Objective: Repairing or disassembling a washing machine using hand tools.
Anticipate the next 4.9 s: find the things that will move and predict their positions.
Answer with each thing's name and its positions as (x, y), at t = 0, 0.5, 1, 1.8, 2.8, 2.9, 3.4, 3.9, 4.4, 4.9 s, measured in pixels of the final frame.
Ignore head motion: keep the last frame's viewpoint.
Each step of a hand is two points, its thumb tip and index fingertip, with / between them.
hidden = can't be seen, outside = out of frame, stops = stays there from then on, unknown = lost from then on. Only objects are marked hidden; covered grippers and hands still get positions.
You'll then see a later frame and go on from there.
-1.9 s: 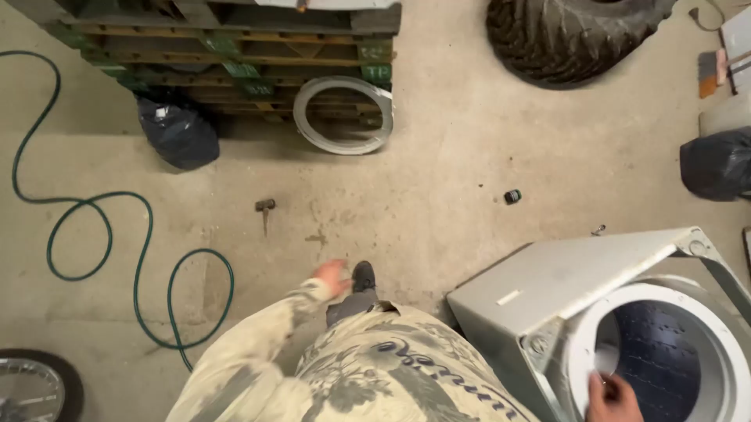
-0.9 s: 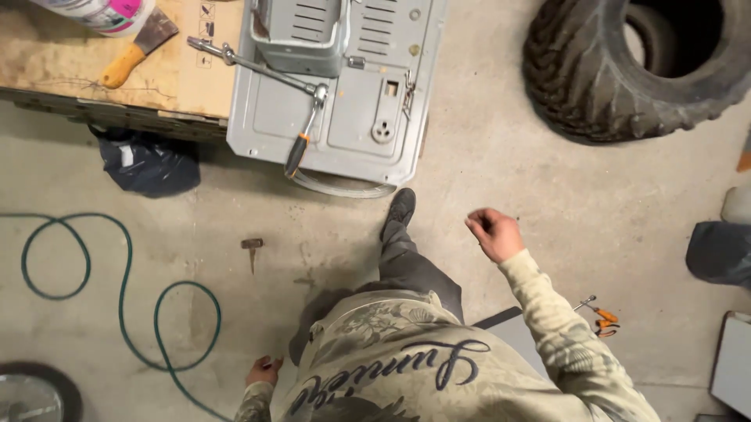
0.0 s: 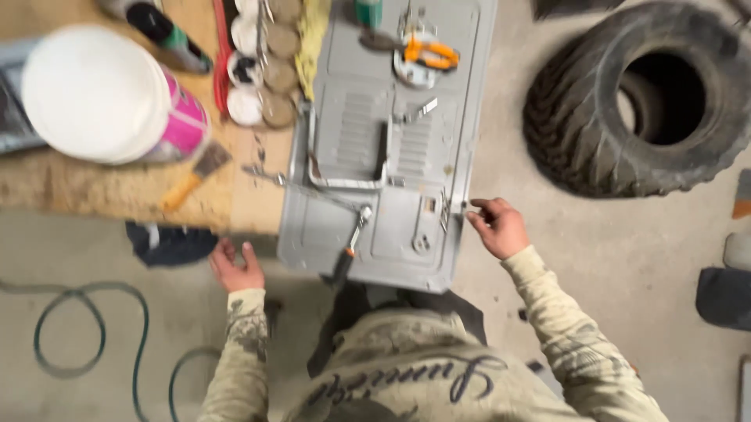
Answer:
orange-handled pliers: (413, 49) (413, 49) (417, 75) (414, 87) stops
left hand: (248, 245)/(227, 240) (240, 183)/(218, 192) (244, 191)/(221, 198) (244, 192)/(218, 197) (240, 191)/(214, 197) (241, 190)/(216, 196) (239, 187)/(213, 195) (243, 195)/(210, 196) (115, 188)/(88, 177) (120, 174)/(101, 166)
right hand: (470, 218)/(472, 203) (438, 83)/(449, 40) (443, 105)/(444, 76) (427, 47)/(418, 25) (469, 190)/(463, 179) (465, 198)/(460, 182) (462, 207)/(455, 191) (369, 162)/(366, 149) (168, 120)/(161, 108) (154, 153)/(146, 146)

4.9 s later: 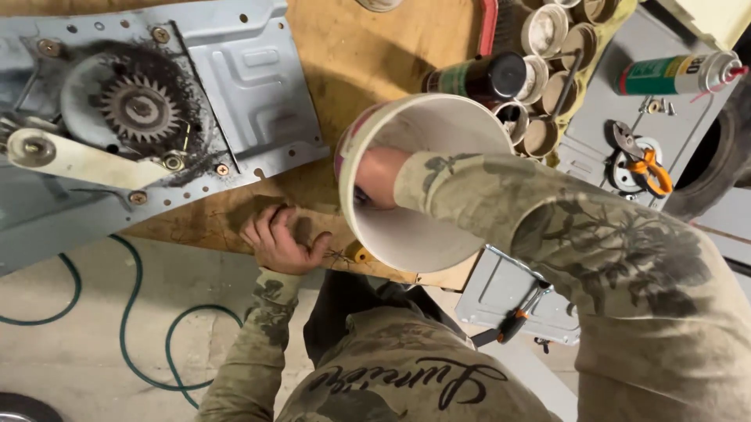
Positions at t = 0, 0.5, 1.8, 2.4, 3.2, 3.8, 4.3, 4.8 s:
ratchet wrench with long extension: (526, 305) (526, 305) (526, 305) (526, 305) (526, 305) (526, 305) (526, 304) outside
small metal bolt: hidden hidden outside outside outside (451, 353) (424, 283) (513, 397)
left hand: (328, 233)/(287, 208) (333, 233)/(291, 207) outside outside outside (452, 348)/(450, 343) (419, 289)/(417, 282) (502, 399)/(506, 387)
right hand: (365, 205)/(348, 188) (363, 207)/(361, 198) outside outside outside (532, 310)/(554, 302) (563, 329)/(556, 325) outside

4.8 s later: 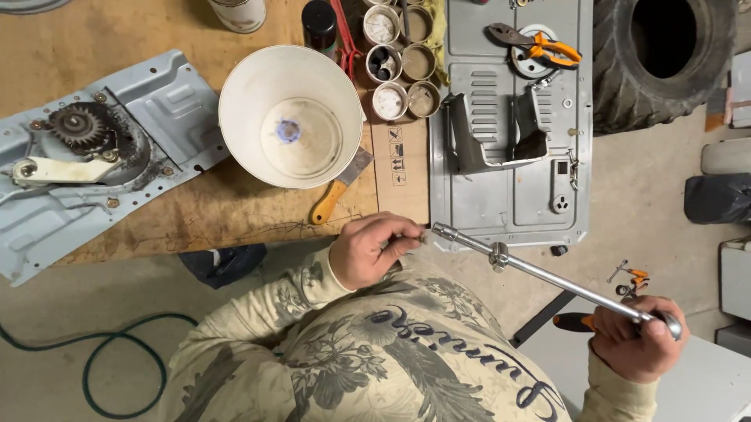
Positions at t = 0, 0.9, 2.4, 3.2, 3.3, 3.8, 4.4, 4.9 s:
ratchet wrench with long extension: (563, 285) (563, 294) (508, 223) (473, 195) (473, 195) (473, 195) hidden hidden
small metal bolt: (422, 237) (430, 259) (373, 217) (506, 288) (535, 322) outside outside hidden
left hand: (414, 242)/(412, 230) (427, 265)/(421, 250) (368, 215)/(364, 210) (500, 287)/(499, 279) (538, 323)/(537, 314) outside outside outside
right hand: (660, 324)/(634, 323) (658, 321)/(630, 325) (564, 239)/(551, 240) (513, 305)/(511, 280) (535, 336)/(537, 315) outside outside outside

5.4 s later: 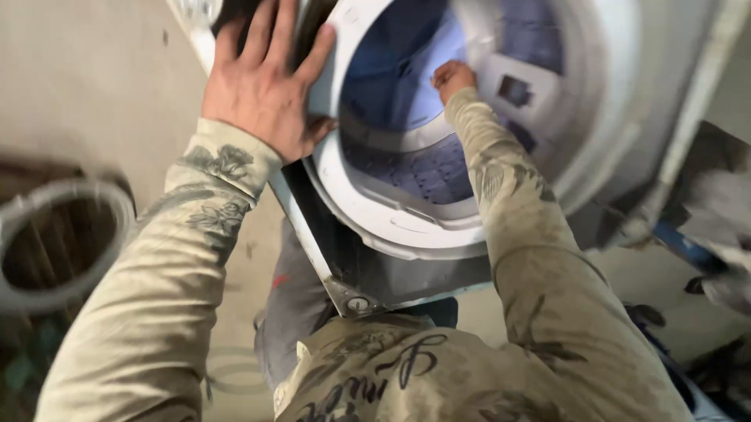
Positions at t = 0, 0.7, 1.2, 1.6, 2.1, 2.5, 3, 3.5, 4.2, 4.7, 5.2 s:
left hand: (328, 126)/(330, 23) (340, 98)/outside (339, 96)/outside (339, 97)/outside (337, 94)/outside (332, 91)/outside stops
right hand: (439, 77)/(436, 76) (432, 53)/(422, 54) (429, 51)/(418, 45) (425, 56)/(419, 56) (421, 73)/(424, 70) (414, 67)/(417, 73) (415, 64)/(418, 70) (422, 70)/(426, 72) (409, 58)/(412, 55) (423, 48)/(414, 49) (420, 45)/(412, 47)

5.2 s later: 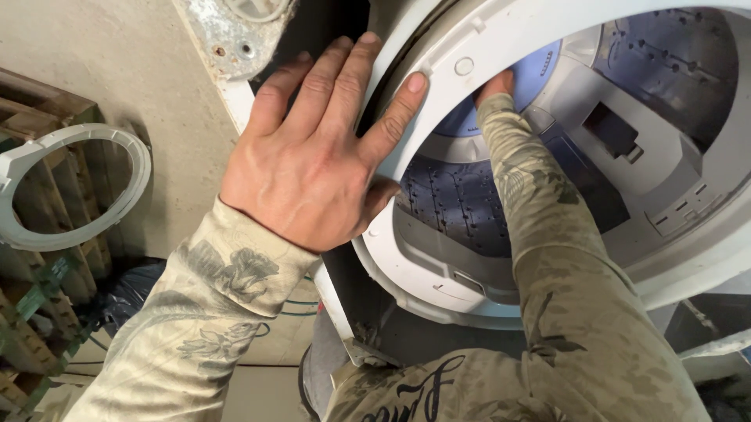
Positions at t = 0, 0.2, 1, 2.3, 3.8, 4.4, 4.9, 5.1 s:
left hand: (393, 189)/(428, 67) (393, 189)/(429, 64) (394, 180)/(429, 60) (395, 182)/(431, 58) (401, 189)/(437, 64) stops
right hand: (493, 52)/(482, 50) (483, 58)/(481, 53) (490, 44)/(472, 32) (472, 56)/(471, 56) (477, 77)/(483, 75) (477, 73)/(485, 59) (496, 81)/(500, 59) (489, 74)/(497, 62)

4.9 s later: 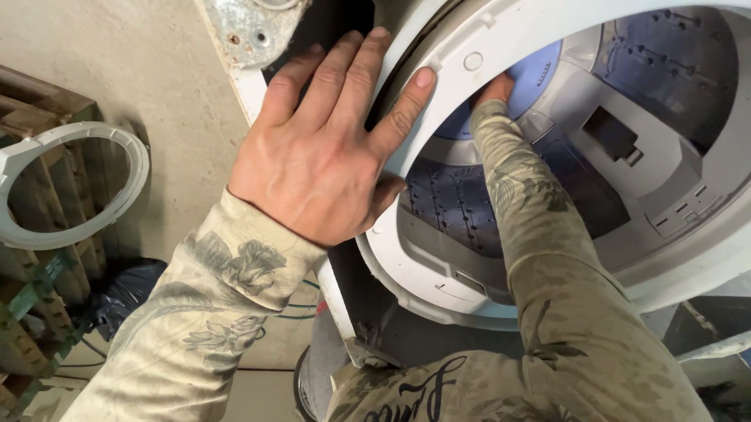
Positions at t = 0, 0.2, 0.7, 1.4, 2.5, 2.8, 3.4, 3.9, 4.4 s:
left hand: (397, 186)/(434, 65) (398, 187)/(436, 64) (398, 190)/(435, 67) (398, 182)/(443, 68) (400, 188)/(438, 72) (403, 185)/(442, 69) (403, 185)/(445, 73) (401, 186)/(446, 72) (406, 183)/(452, 69)
right hand: (492, 88)/(496, 67) (485, 81)/(493, 69) (487, 63)/(481, 61) (470, 85)/(474, 90) (472, 88)/(477, 88) (470, 74)/(478, 77) (468, 83)/(472, 85) (467, 73)/(475, 79) (469, 82)/(472, 85)

